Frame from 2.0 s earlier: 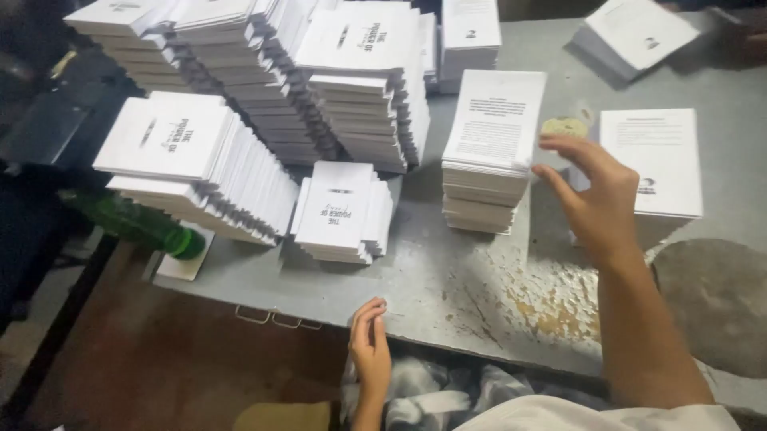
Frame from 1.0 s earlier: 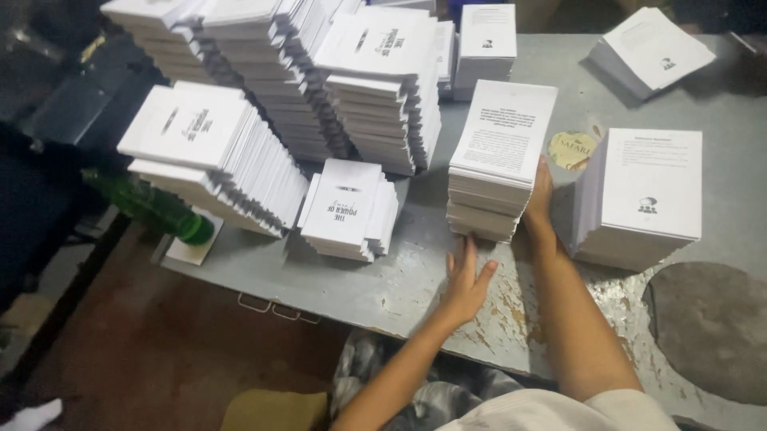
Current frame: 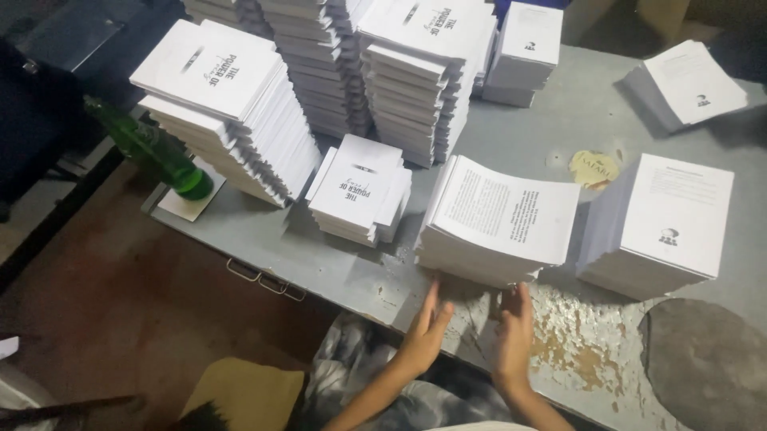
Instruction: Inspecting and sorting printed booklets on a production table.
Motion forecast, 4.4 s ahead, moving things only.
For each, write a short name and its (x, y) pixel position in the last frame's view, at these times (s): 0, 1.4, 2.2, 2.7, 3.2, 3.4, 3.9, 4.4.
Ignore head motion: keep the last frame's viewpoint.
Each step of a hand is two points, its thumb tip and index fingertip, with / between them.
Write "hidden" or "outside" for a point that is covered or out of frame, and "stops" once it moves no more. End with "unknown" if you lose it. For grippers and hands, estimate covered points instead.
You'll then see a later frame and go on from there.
tall stack of printed text pages: (495, 223) (533, 186) (559, 118) stops
booklet section with title page: hidden hidden hidden (544, 143) (547, 167) (546, 168) (547, 170) (542, 177)
left hand: (448, 306)/(434, 281) (466, 160)/(499, 172) (545, 134)/(567, 141) (549, 157)/(563, 155) (547, 144)/(567, 155) (548, 146)/(573, 157) (547, 146)/(566, 150) (540, 163)/(570, 177)
right hand: (507, 315)/(523, 287) (505, 262)/(524, 244) (563, 151)/(612, 110) (571, 158)/(599, 129) (587, 172)/(605, 167) (593, 176)/(603, 165) (592, 177)/(601, 164) (589, 181)/(597, 166)

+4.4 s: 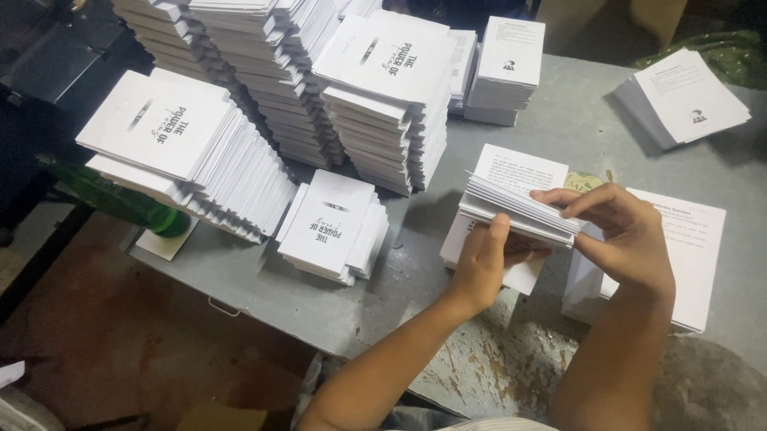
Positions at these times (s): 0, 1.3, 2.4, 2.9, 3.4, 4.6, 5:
booklet section with title page: (519, 213) (513, 227) (457, 362) (452, 350) stops
left hand: (504, 217)/(541, 224) (499, 225)/(527, 219) outside (652, 293)/(674, 341) (663, 235)/(697, 266) (671, 284)/(687, 285) (661, 286)/(671, 317)
right hand: (559, 232)/(566, 218) (557, 235)/(563, 211) (493, 352)/(485, 347) outside (703, 242)/(739, 206) (725, 293)/(715, 257) (723, 299)/(713, 246)

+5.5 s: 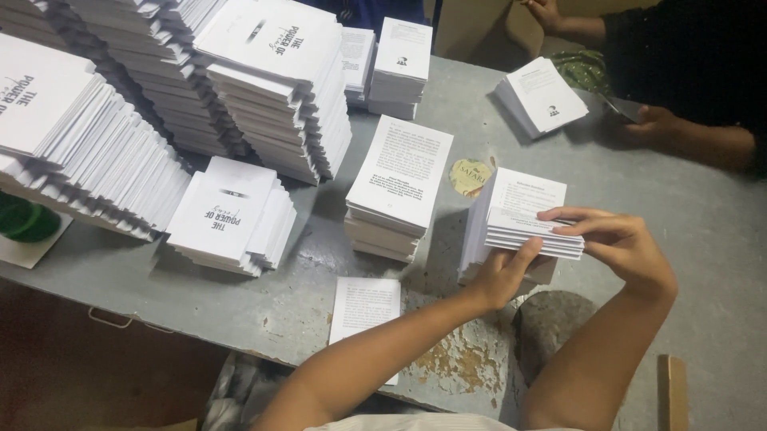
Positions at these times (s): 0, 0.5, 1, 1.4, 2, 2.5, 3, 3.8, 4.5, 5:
booklet section with title page: (364, 327) (364, 327) (364, 327) (364, 327) (374, 340) (364, 355) (420, 363) (378, 354) (383, 351) (386, 352)
booklet section with people icon: (535, 237) (534, 237) (530, 238) (524, 250) (441, 347) (434, 357) (442, 362) hidden hidden hidden
left hand: (537, 239)/(546, 213) (523, 233)/(544, 220) (520, 242)/(534, 263) (512, 258)/(548, 271) (371, 369)/(373, 329) (332, 393)/(327, 395) outside/(403, 408) (346, 368)/(331, 346) (339, 362)/(330, 349) (333, 359)/(331, 353)
right hand: (572, 241)/(555, 235) (571, 240)/(553, 236) (567, 241)/(598, 156) (561, 250)/(540, 226) (457, 355)/(462, 323) (451, 362)/(463, 330) (423, 400)/(442, 339) (403, 368)/(419, 320) (401, 367)/(389, 341) (399, 362)/(398, 345)

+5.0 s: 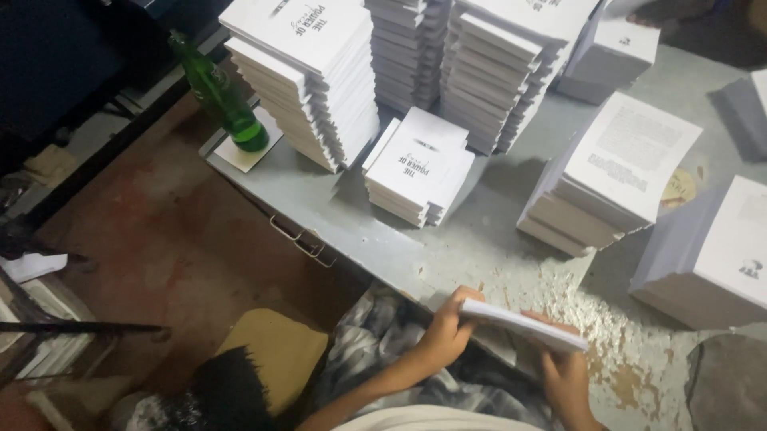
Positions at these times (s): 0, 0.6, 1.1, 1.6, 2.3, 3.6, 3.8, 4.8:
booklet section with title page: (523, 326) (494, 283) (456, 350) (428, 222) (417, 154) (420, 153) (415, 155) (432, 151)
left hand: (479, 313)/(481, 307) (471, 305)/(469, 288) (435, 340)/(438, 314) (404, 220)/(389, 217) (386, 152)/(363, 154) (390, 179)/(363, 164) (389, 181)/(363, 167) (687, 153)/(704, 179)
right hand: (534, 340)/(535, 324) (509, 318)/(519, 298) (486, 347)/(480, 318) (461, 230)/(479, 214) (451, 158)/(468, 158) (457, 163)/(473, 158) (457, 158)/(471, 157) (652, 162)/(736, 105)

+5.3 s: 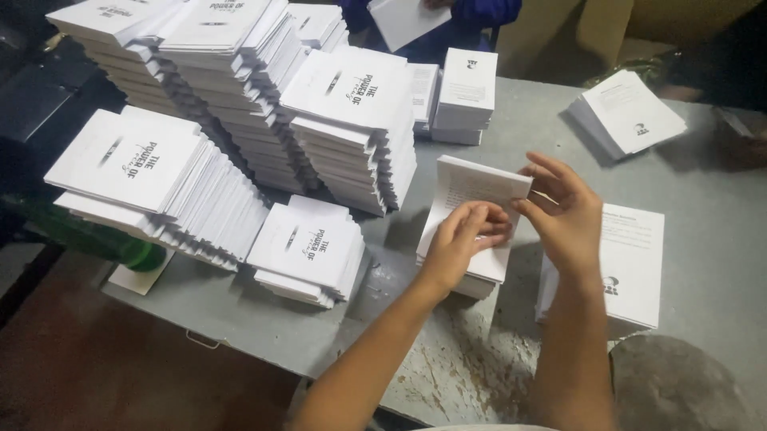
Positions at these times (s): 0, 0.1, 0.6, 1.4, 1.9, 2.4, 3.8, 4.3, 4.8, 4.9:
booklet section with title page: (483, 186) (481, 191) (479, 218) (475, 231) (476, 237) (473, 231) (425, 370) stops
booklet section with people icon: hidden hidden hidden hidden hidden hidden hidden (634, 250) (631, 285) (631, 285)
left hand: (485, 206)/(500, 209) (477, 204)/(497, 210) (464, 214)/(490, 208) (455, 230)/(466, 223) (453, 240)/(458, 277) (457, 233)/(456, 265) (647, 240)/(674, 282) (633, 256)/(658, 262) (612, 271)/(635, 265) (611, 273)/(636, 278)
right hand: (506, 209)/(533, 156) (511, 218)/(530, 166) (517, 241)/(515, 208) (517, 247)/(511, 216) (518, 250)/(518, 207) (513, 256)/(483, 213) (646, 237)/(685, 203) (666, 270)/(672, 256) (686, 308)/(666, 303) (688, 308)/(668, 305)

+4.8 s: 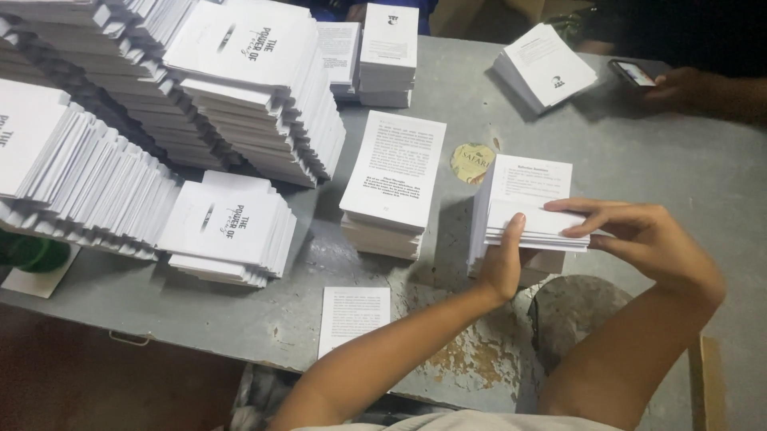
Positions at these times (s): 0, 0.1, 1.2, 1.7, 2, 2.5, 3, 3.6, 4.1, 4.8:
booklet section with title page: (355, 330) (355, 330) (345, 350) (345, 348) (338, 351) (403, 354) (339, 356) (330, 356) (337, 352) (239, 328)
booklet section with people icon: (538, 227) (539, 228) (426, 339) (419, 347) (418, 354) (441, 348) hidden hidden hidden hidden
left hand: (520, 215)/(544, 209) (520, 219)/(545, 221) (363, 376)/(356, 338) (325, 381)/(331, 385) (339, 387)/(327, 394) (390, 415)/(394, 386) (324, 359)/(311, 339) (310, 360)/(298, 350) (310, 357)/(303, 349) (111, 359)/(109, 324)
right hand: (583, 243)/(566, 241) (584, 243)/(568, 242) (450, 358)/(447, 332) (435, 367)/(445, 334) (432, 376)/(445, 338) (444, 377)/(450, 341) (373, 371)/(368, 350) (368, 349)/(372, 339) (369, 348)/(373, 337) (280, 316)/(280, 295)

